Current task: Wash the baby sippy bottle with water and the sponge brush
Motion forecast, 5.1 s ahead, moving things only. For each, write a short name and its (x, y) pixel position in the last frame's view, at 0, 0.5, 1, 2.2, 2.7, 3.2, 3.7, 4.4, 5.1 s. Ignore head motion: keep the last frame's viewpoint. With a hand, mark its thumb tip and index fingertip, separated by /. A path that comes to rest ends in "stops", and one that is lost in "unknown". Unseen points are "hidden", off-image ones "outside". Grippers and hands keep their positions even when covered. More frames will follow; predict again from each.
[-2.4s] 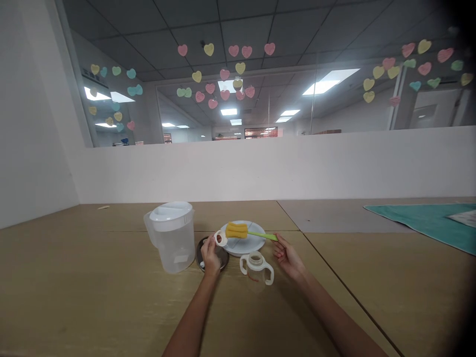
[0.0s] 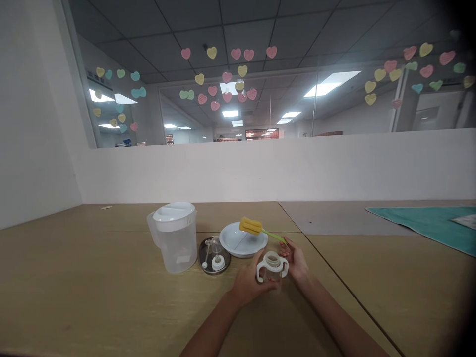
yellow sponge brush with green handle: (263, 231) (268, 227) hidden (279, 235) (273, 236) (268, 238) (289, 236) (274, 256) (269, 256)
clear sippy bottle with white handles: (272, 269) (268, 263) (275, 265) (241, 236) (239, 238) (242, 238) (224, 235) (260, 264) (245, 263)
left hand: (278, 287)/(265, 249) (266, 272)/(261, 256) (273, 281)/(266, 252) (239, 248)/(254, 245) (238, 249)/(252, 246) (239, 249)/(255, 247) (223, 244)/(234, 232) (262, 275)/(260, 259) (250, 273)/(247, 254)

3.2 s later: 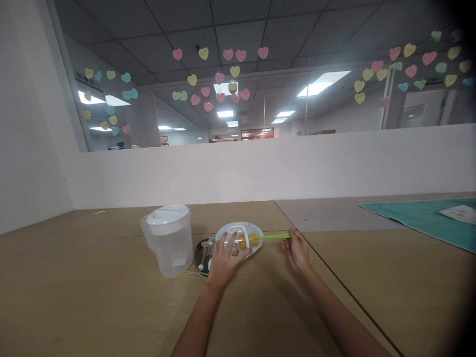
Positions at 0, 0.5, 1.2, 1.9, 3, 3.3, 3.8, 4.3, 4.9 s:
yellow sponge brush with green handle: (263, 238) (284, 235) (268, 256) (260, 258) (258, 244) stops
clear sippy bottle with white handles: (237, 239) (217, 237) (251, 266) (232, 267) stops
clear nipple with weighted straw: (203, 255) (203, 255) (203, 255) (203, 255) hidden hidden (213, 229) (221, 245) (223, 245)
thin wire straw brush: (236, 241) (236, 241) (236, 241) (236, 241) (236, 241) (234, 240) (243, 210) (232, 210) (223, 221)
left hand: (235, 250)/(251, 247) (219, 245)/(229, 233) (259, 275)/(256, 259) (246, 273)/(243, 254) (212, 255)/(210, 257) (212, 253)/(210, 257) (214, 243)/(216, 231) (224, 246)/(224, 241) (224, 246)/(226, 241)
right hand: (289, 226)/(290, 235) (314, 234)/(314, 243) (276, 256)/(274, 254) (271, 267)/(269, 263) (246, 235)/(242, 234) (244, 241)/(242, 245) (244, 216)/(241, 216) (235, 222)/(233, 217) (228, 238)/(215, 227)

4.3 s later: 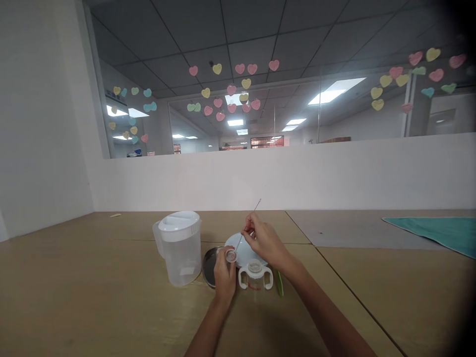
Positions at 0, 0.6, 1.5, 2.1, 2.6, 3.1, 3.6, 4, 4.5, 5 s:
thin wire straw brush: (248, 222) (238, 232) (233, 244) hidden hidden hidden hidden (239, 237) (240, 241) (241, 246)
left hand: (233, 256)/(234, 250) (234, 257)/(235, 251) (240, 260)/(242, 258) (237, 258)/(239, 261) (237, 258)/(240, 261) (241, 260)/(242, 267) (243, 259)/(244, 261) (241, 255)/(242, 254) (239, 253)/(242, 252) (242, 256)/(246, 259)
right hand: (245, 232)/(243, 226) (238, 249)/(225, 235) (246, 265)/(235, 259) (235, 254)/(224, 240) (226, 257)/(222, 260) (221, 255)/(227, 259) (231, 251)/(230, 252) (236, 247)/(237, 250) (237, 247)/(241, 251) (246, 236)/(251, 246)

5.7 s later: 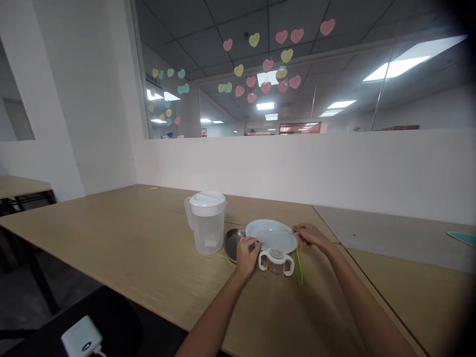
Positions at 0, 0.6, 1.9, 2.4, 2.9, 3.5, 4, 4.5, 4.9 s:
white screw collar ring: hidden hidden hidden (246, 236) (251, 231) (262, 234) (265, 229) (326, 205) (294, 222)
clear nipple with weighted straw: (257, 245) (259, 240) (276, 218) (272, 225) (280, 243) (269, 233) (267, 227) (326, 198) (300, 219)
left hand: (261, 242)/(262, 240) (262, 243)/(265, 242) (243, 242)/(247, 244) (241, 234)/(245, 232) (246, 240)/(252, 240) (255, 244)/(261, 245) (256, 245)/(265, 244) (266, 252)/(266, 241) (273, 259)/(276, 248)
right hand: (294, 225)/(294, 233) (262, 242)/(260, 239) (279, 209)/(275, 213) (273, 220)/(270, 226) (280, 245)/(276, 243) (259, 241)/(253, 229) (265, 229)/(258, 221) (318, 205)/(325, 197) (293, 224)/(298, 219)

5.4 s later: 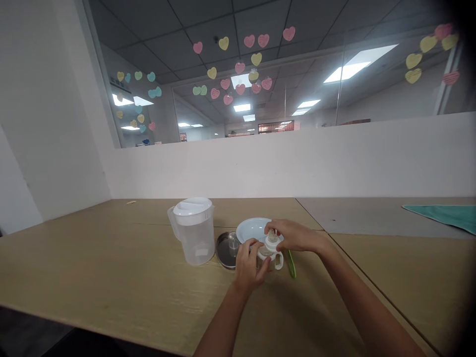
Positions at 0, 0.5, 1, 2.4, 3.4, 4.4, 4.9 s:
white screw collar ring: (273, 243) (264, 250) (266, 249) (263, 250) (266, 250) stops
clear nipple with weighted straw: (273, 236) (263, 245) (265, 242) hidden (265, 243) hidden hidden
clear dome bottle cap: (233, 242) (233, 242) (233, 242) (233, 242) (232, 242) (247, 239) (263, 241)
left hand: (267, 258)/(264, 244) (273, 262)/(259, 236) (273, 262)/(258, 235) (274, 263)/(257, 236) (235, 249)/(236, 238) (248, 250)/(237, 239) (275, 262)/(258, 232)
right hand: (281, 249)/(268, 236) (266, 239)/(263, 247) (267, 236)/(267, 241) (253, 244)/(260, 236) (256, 236)/(261, 234) (258, 242)/(240, 230) (268, 248)/(254, 233)

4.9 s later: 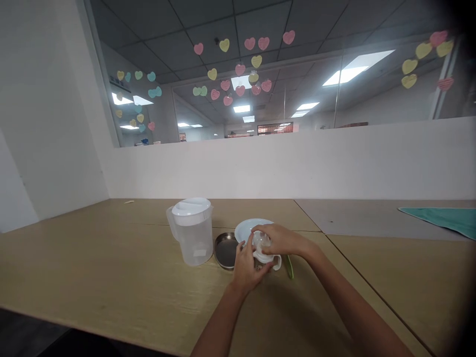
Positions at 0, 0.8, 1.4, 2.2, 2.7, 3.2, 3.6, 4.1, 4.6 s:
clear dome bottle cap: (261, 241) (263, 242) (265, 243) (268, 242) (277, 210) (267, 235) (261, 235) (262, 239) (251, 233)
left hand: (272, 263)/(256, 233) (273, 262)/(262, 243) (262, 256)/(241, 229) (275, 267)/(260, 237) (272, 266)/(258, 237) (272, 265)/(261, 240) (270, 262)/(258, 238) stops
right hand: (266, 248)/(252, 234) (270, 253)/(257, 239) (269, 220)/(266, 203) (265, 253)/(262, 242) (277, 218)/(275, 205) (264, 240)/(264, 234) (258, 229)/(261, 236) (268, 254)/(252, 234) (263, 237)/(260, 238)

